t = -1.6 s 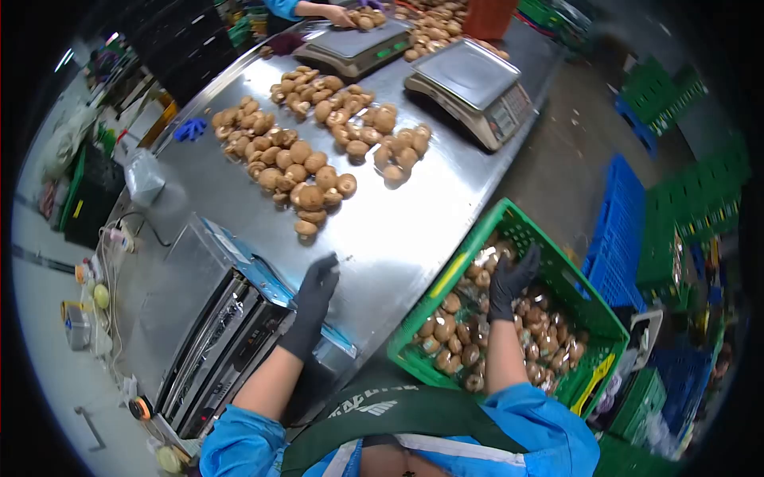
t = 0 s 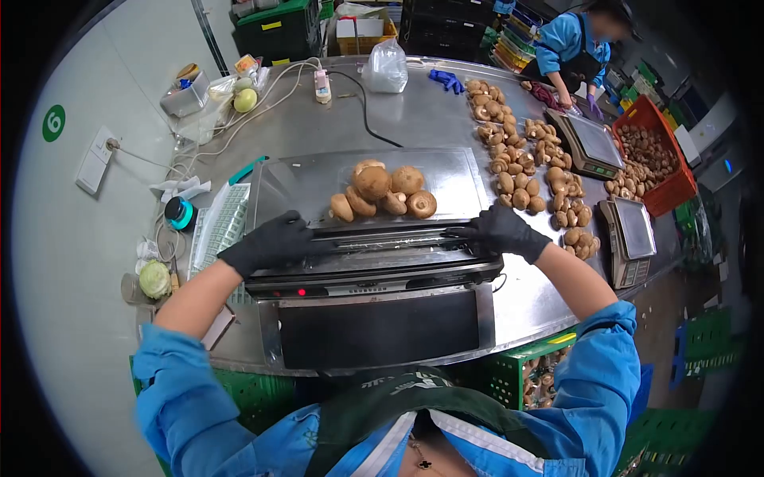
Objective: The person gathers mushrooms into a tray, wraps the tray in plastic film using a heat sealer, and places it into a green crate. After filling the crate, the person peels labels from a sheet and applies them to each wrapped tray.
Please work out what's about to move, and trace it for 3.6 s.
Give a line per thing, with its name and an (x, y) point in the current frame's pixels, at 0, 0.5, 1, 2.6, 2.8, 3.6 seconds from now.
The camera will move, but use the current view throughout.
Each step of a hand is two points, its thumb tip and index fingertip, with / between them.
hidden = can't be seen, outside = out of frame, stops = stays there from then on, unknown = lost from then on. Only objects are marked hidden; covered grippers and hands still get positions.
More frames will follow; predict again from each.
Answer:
bunch of brown mushrooms: (382, 194) (382, 194) (386, 230) (469, 412) (558, 381) hidden
sheet of clear plastic film: (392, 237) (388, 138) (386, 221) (471, 410) (560, 378) hidden
left hand: (300, 251)/(327, 246) (287, 111)/(301, 106) (339, 218)/(339, 217) (460, 421)/(474, 413) (514, 371)/(518, 368) (549, 321)/(549, 315)
right hand: (476, 240)/(461, 231) (479, 114)/(473, 108) (444, 207)/(431, 208) (513, 430)/(521, 387) (566, 400)/(574, 381) (606, 241)/(612, 238)

